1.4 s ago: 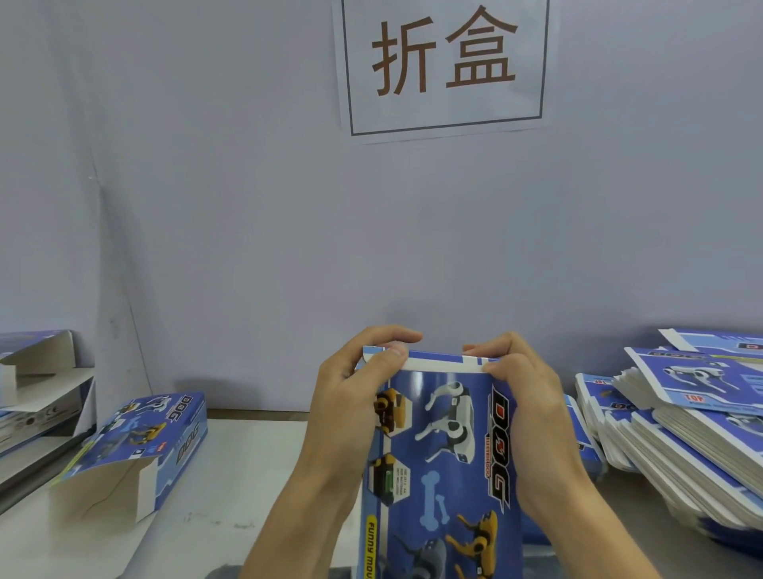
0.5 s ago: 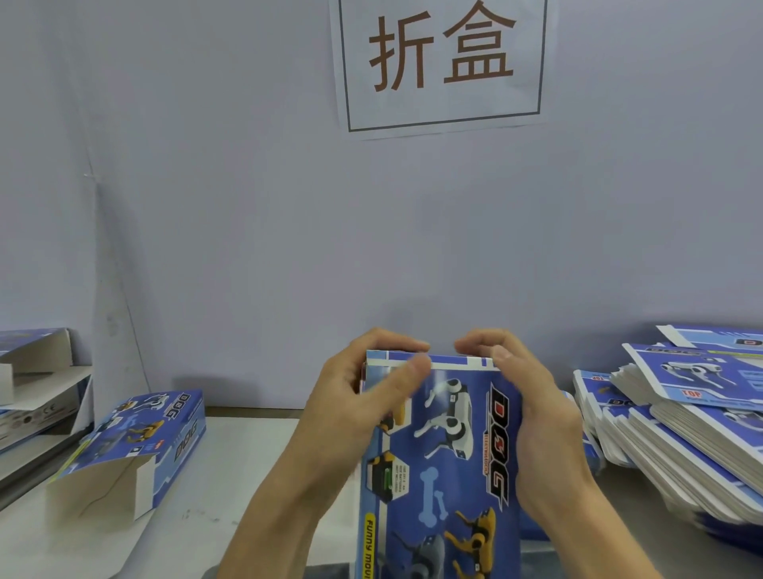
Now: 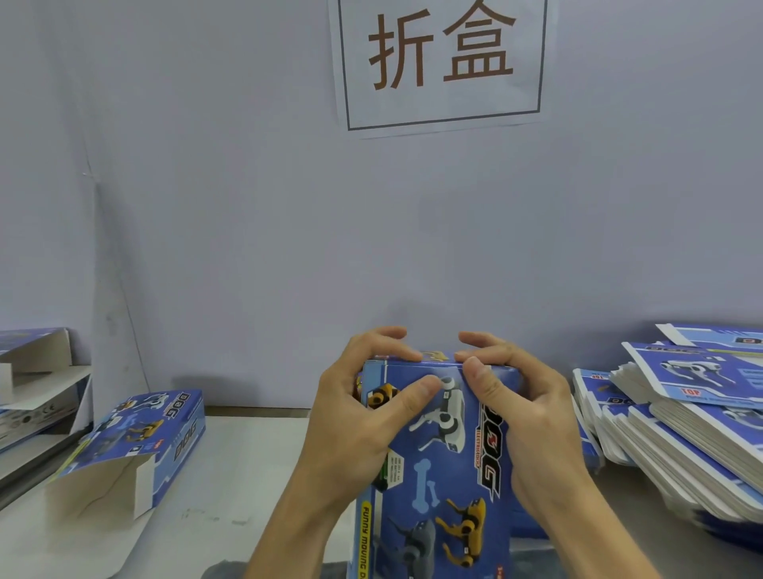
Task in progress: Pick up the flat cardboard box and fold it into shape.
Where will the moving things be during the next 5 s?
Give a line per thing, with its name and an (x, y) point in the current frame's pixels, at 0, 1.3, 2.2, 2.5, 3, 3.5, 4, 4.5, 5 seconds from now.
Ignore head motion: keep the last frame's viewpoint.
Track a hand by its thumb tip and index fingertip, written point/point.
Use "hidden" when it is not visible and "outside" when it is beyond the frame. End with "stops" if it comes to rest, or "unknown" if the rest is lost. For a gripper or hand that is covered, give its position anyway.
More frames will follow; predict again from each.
blue robot-dog cardboard box: (436, 472) (462, 331) (430, 459) (428, 459) (425, 474) (430, 490) (437, 489) (430, 484) (449, 485)
left hand: (439, 377)/(418, 355) (416, 363)/(409, 372) (403, 361)/(380, 324) (411, 350)/(374, 314) (380, 352)/(360, 321) (384, 357)/(413, 393) (374, 372)/(360, 327) (341, 346)/(372, 362) (367, 351)/(380, 361)
right hand: (473, 362)/(458, 363) (483, 342)/(531, 308) (453, 374)/(479, 305) (458, 375)/(478, 310) (449, 397)/(448, 331) (466, 376)/(446, 404) (474, 361)/(451, 334) (472, 357)/(452, 333) (465, 375)/(458, 342)

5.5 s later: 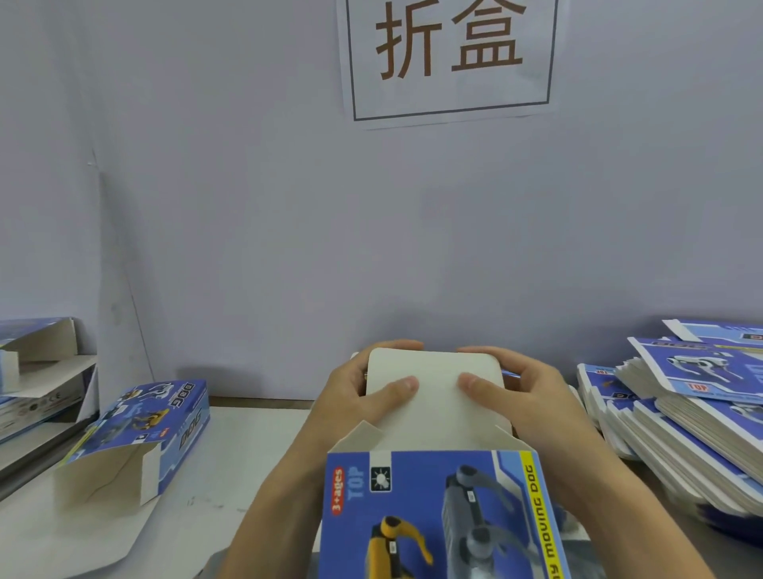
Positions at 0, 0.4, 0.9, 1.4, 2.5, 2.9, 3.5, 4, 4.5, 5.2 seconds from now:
blue robot-dog cardboard box: (441, 507) (439, 506) (433, 481) (470, 381) hidden hidden hidden hidden hidden hidden
blue robot-dog cardboard box: hidden hidden hidden hidden (462, 445) (452, 435) (470, 284) (416, 357) (410, 368) (450, 378)
left hand: (424, 378)/(419, 350) (419, 384)/(424, 376) (346, 344)/(352, 355) (408, 418)/(409, 360) (420, 447)/(408, 407) (388, 396)/(384, 378) (358, 326)/(343, 306) (388, 332)/(374, 316) (385, 342)/(367, 337) (472, 359)/(399, 225)
right hand: (457, 375)/(450, 359) (457, 391)/(455, 389) (429, 415)/(418, 360) (628, 328)/(589, 309) (450, 467)/(439, 433) (459, 433)/(444, 423) (602, 273)/(579, 274) (496, 321)/(474, 322) (480, 337)/(501, 294) (484, 303)/(483, 321)

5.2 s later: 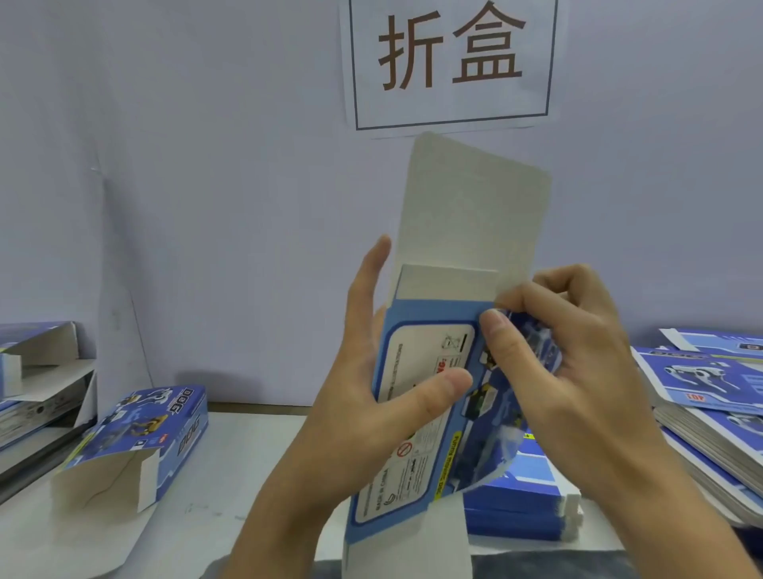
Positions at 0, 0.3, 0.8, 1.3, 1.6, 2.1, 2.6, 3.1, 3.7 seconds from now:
blue robot-dog cardboard box: (451, 388) (444, 396) (457, 339) (437, 359) (443, 395) (438, 379) (457, 407) (438, 414) (444, 437)
left hand: (472, 370)/(401, 236) (454, 366)/(424, 313) (501, 335)/(362, 214) (467, 348)/(351, 249) (434, 358)/(409, 290) (445, 339)/(404, 284) (447, 317)/(398, 289) (423, 314)/(389, 262) (365, 303)/(385, 329)
right hand: (484, 314)/(484, 332) (488, 311)/(498, 364) (472, 294)/(467, 303) (453, 313)/(467, 247) (475, 373)/(508, 256) (470, 340)/(512, 267) (482, 324)/(520, 248) (454, 339)/(531, 236) (514, 301)/(463, 311)

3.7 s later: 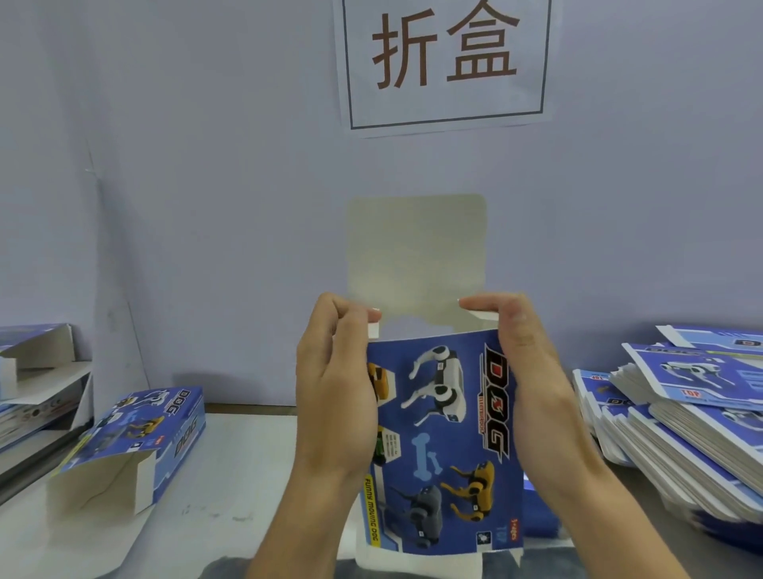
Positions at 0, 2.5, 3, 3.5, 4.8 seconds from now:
blue robot-dog cardboard box: (439, 436) (506, 493) (513, 488) (491, 470) (452, 455)
left hand: (359, 301)/(379, 328) (405, 374)/(409, 349) (406, 377)/(405, 365) (336, 336)/(320, 329) (370, 325)/(372, 348)

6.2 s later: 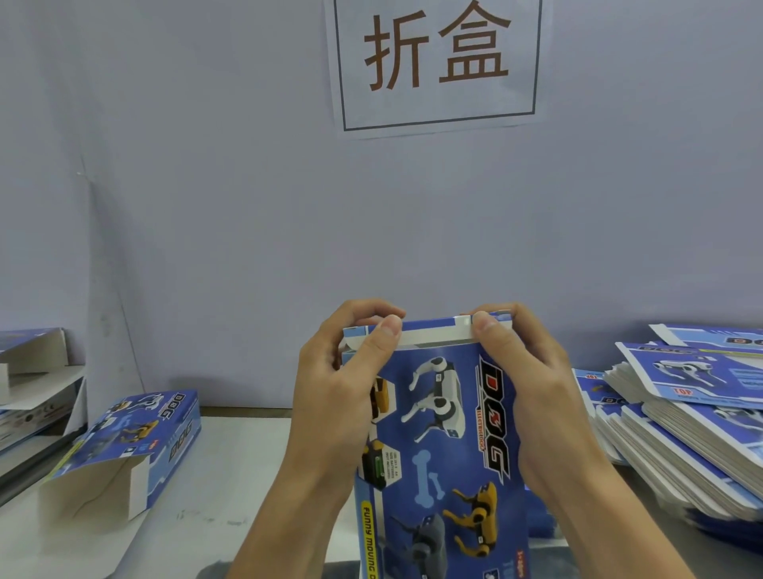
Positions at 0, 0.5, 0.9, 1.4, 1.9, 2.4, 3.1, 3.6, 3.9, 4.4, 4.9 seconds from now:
blue robot-dog cardboard box: (439, 454) (438, 461) (432, 453) (435, 452) (384, 365) (342, 324) (473, 353) (438, 461) (432, 470) (425, 483) (424, 484)
left hand: (390, 320)/(399, 318) (388, 334)/(405, 346) (408, 343)/(401, 342) (423, 366)/(419, 351) (307, 294)/(273, 270) (260, 332)/(265, 353) (383, 321)/(341, 296) (415, 349)/(371, 315) (411, 356)/(381, 341) (366, 371)/(369, 342) (344, 359)/(373, 383)
right hand: (480, 322)/(469, 337) (477, 343)/(469, 342) (452, 344)/(453, 340) (462, 348)/(463, 355) (484, 311)/(499, 269) (422, 332)/(406, 373) (493, 351)/(564, 264) (455, 351)/(470, 301) (445, 356)/(439, 335) (464, 369)/(462, 349) (492, 351)/(449, 368)

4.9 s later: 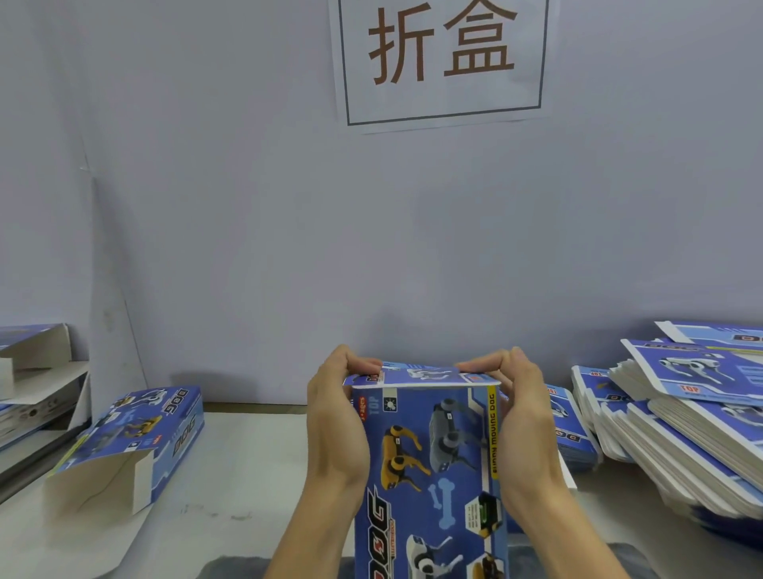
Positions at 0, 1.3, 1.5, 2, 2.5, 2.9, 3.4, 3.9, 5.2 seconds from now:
blue robot-dog cardboard box: (429, 480) (437, 508) (436, 506) (456, 477) (447, 459) (449, 481) (443, 476) stops
left hand: (348, 355)/(378, 378) (401, 383)/(407, 368) (399, 388)/(410, 388) (442, 363)/(448, 348) (415, 332)/(411, 359) (386, 368)/(371, 321) (400, 357)/(400, 369) (403, 351)/(403, 362) (383, 362)/(400, 367)
right hand: (497, 347)/(454, 363) (460, 381)/(448, 364) (460, 386)/(455, 391) (542, 316)/(564, 299) (511, 322)/(454, 336) (480, 366)/(480, 327) (463, 359)/(458, 372) (467, 366)/(457, 367) (478, 374)/(456, 375)

